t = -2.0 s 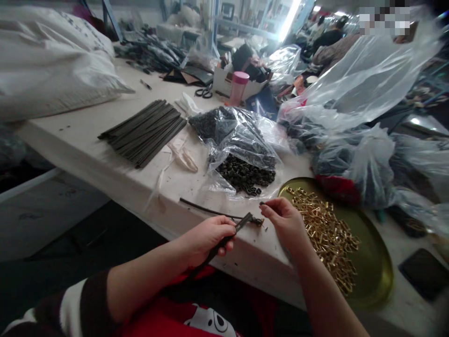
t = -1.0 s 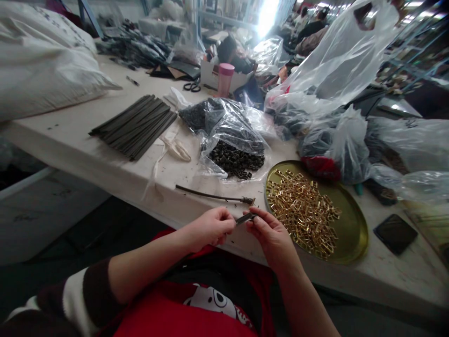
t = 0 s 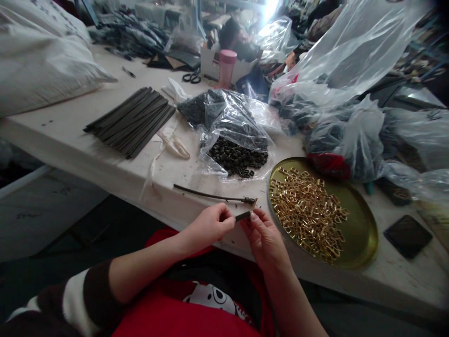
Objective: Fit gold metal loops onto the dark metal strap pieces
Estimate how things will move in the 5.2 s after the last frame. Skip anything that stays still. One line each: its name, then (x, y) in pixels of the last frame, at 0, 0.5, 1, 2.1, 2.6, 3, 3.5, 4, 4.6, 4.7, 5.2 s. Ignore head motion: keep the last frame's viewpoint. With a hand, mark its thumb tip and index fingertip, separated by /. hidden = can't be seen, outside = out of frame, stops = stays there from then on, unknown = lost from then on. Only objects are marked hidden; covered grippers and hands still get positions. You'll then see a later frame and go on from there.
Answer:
dark olive strap: (239, 217) (246, 226) (250, 227) (252, 212) (254, 204) (242, 219) (234, 221) (237, 214) (239, 223) (239, 225) (240, 230)
gold metal buckle loop: hidden hidden hidden hidden (267, 205) (246, 238) (242, 238) (246, 233) (247, 237) (247, 242) (248, 245)
small dark keeper ring: (249, 215) (250, 225) (253, 226) hidden hidden hidden hidden hidden hidden hidden hidden
left hand: (235, 220)/(231, 223) (245, 227)/(240, 234) (249, 229)/(244, 235) (248, 213)/(247, 219) (253, 214)/(251, 216) (247, 234)/(240, 240) (243, 234)/(242, 239) (247, 227)/(247, 232) (250, 236)/(247, 241) (252, 240)/(248, 244) (248, 243)/(247, 249)
right hand: (253, 214)/(256, 210) (256, 225)/(257, 220) (258, 225)/(262, 221) (296, 192)/(294, 194) (270, 207)/(269, 210) (247, 240)/(246, 235) (245, 241)/(242, 227) (252, 227)/(246, 223) (249, 238)/(251, 233) (249, 241)/(252, 237) (252, 251)/(256, 246)

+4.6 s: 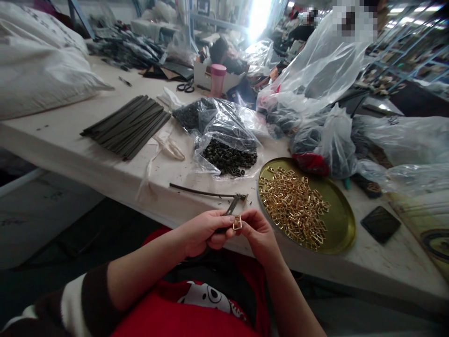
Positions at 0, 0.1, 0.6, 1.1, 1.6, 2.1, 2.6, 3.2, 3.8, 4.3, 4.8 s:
dark olive strap: (229, 211) (230, 213) (230, 216) (230, 213) (226, 214) (227, 213) (224, 210) (230, 219) (236, 220) (236, 221) (244, 232)
left hand: (239, 221)/(237, 226) (241, 224)/(238, 229) (238, 226)/(236, 232) (238, 224)/(236, 231) (238, 222)/(235, 229) (239, 220)/(236, 228) (237, 215)/(233, 225) (236, 228)/(234, 228) (236, 227)/(237, 229) (238, 224)/(239, 232) (241, 235)/(239, 236)
right hand: (239, 224)/(241, 221) (239, 226)/(242, 224) (241, 232)/(245, 229) (237, 226)/(239, 228) (237, 231)/(238, 233) (238, 225)/(240, 225) (238, 224)/(237, 222) (243, 228)/(241, 225) (242, 225)/(242, 223) (242, 220)/(239, 212) (243, 230)/(240, 217)

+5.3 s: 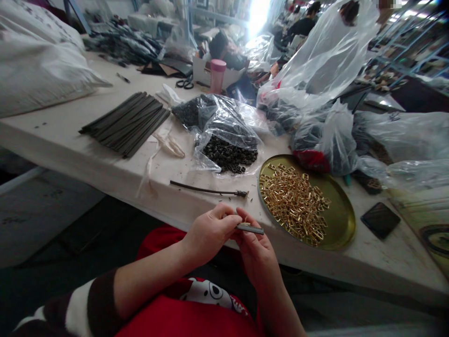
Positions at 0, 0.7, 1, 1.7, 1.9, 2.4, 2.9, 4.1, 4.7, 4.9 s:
dark olive strap: (245, 227) (247, 233) (247, 236) (240, 223) (245, 228) (245, 226) (240, 224) (234, 210) (235, 214) (233, 215)
left hand: (239, 222)/(241, 226) (239, 230)/(242, 230) (239, 233)/(242, 231) (240, 227)/(241, 231) (238, 227)/(239, 237) (238, 229)/(244, 233) (232, 226)/(232, 230) (237, 218)/(236, 222) (240, 221)/(236, 226) (241, 222)/(235, 229)
right hand: (244, 228)/(241, 211) (247, 224)/(243, 209) (247, 227)/(243, 213) (242, 230)/(241, 211) (241, 230)/(237, 213) (245, 231)/(236, 216) (229, 233)/(223, 224) (244, 219)/(244, 219) (243, 219)/(242, 221) (243, 219)/(242, 223)

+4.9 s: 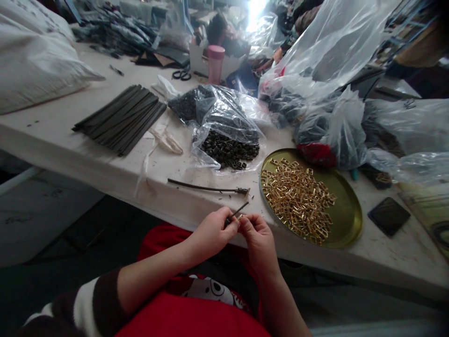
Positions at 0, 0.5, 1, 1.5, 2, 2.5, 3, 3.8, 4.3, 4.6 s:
dark olive strap: (233, 214) (233, 216) (241, 216) (241, 225) (234, 225) (234, 219) (240, 221) (236, 241) (235, 237) (241, 234)
gold metal buckle loop: (238, 218) (240, 219) (248, 219) (260, 223) (242, 227) (241, 218) (237, 221) (234, 247) (232, 240) (236, 235)
left hand: (241, 222)/(235, 229) (239, 223)/(234, 229) (249, 221)/(243, 226) (237, 228)/(236, 235) (239, 233)/(240, 238) (237, 225)/(240, 226) (236, 223)/(235, 229) (234, 250)/(231, 252) (236, 240)/(233, 243) (239, 235)/(234, 239)
right hand: (243, 219)/(242, 222) (243, 229)/(241, 227) (252, 217)/(252, 220) (264, 223)/(261, 217) (250, 224)/(251, 222) (245, 215)/(242, 214) (250, 221)/(249, 222) (241, 249)/(243, 251) (239, 242)/(242, 240) (258, 234)/(243, 230)

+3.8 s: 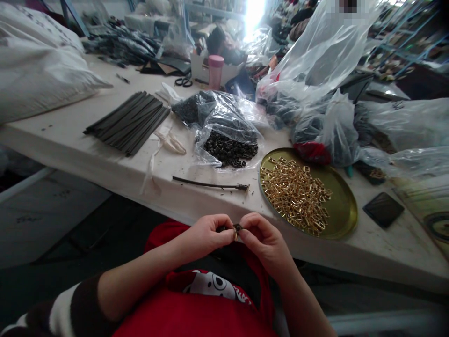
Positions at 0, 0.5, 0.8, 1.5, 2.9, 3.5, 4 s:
dark olive strap: (237, 227) (236, 224) (242, 221) (240, 226) (234, 220) (241, 223) (226, 210)
gold metal buckle loop: (236, 232) (234, 227) (237, 222) (239, 230) (241, 214) (246, 225) (237, 209)
left hand: (236, 235)/(233, 238) (237, 227)/(234, 231) (240, 222)/(236, 227) (242, 230)/(239, 235) (242, 224)/(236, 229) (240, 226)/(234, 236) (236, 213)/(239, 218)
right hand: (242, 232)/(244, 234) (240, 228)/(242, 226) (257, 220)/(244, 217) (244, 227)/(247, 230) (247, 214)/(246, 210) (250, 221)/(249, 215) (237, 205)/(234, 202)

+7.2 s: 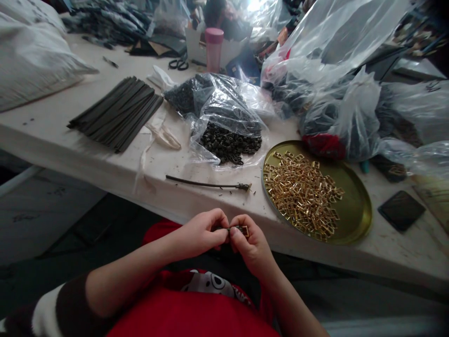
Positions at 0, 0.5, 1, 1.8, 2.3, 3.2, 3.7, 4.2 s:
dark olive strap: (229, 230) (230, 244) (234, 258) (234, 255) (230, 259) (231, 257) (230, 256) (225, 241)
gold metal buckle loop: (243, 230) (249, 246) (256, 257) (256, 251) (248, 263) (248, 258) hidden hidden
left hand: (230, 233)/(227, 232) (229, 249)/(227, 245) (234, 268)/(238, 259) (236, 253)/(231, 262) (232, 260)/(231, 261) (229, 261)/(227, 266) (233, 264)/(228, 264) (229, 249)/(225, 255)
right hand: (232, 230)/(232, 231) (235, 245)/(238, 247) (242, 254)/(244, 255) (241, 250)/(243, 252) (233, 259)/(234, 260) (235, 256)/(236, 259) (235, 260)/(228, 255) (234, 241)/(225, 233)

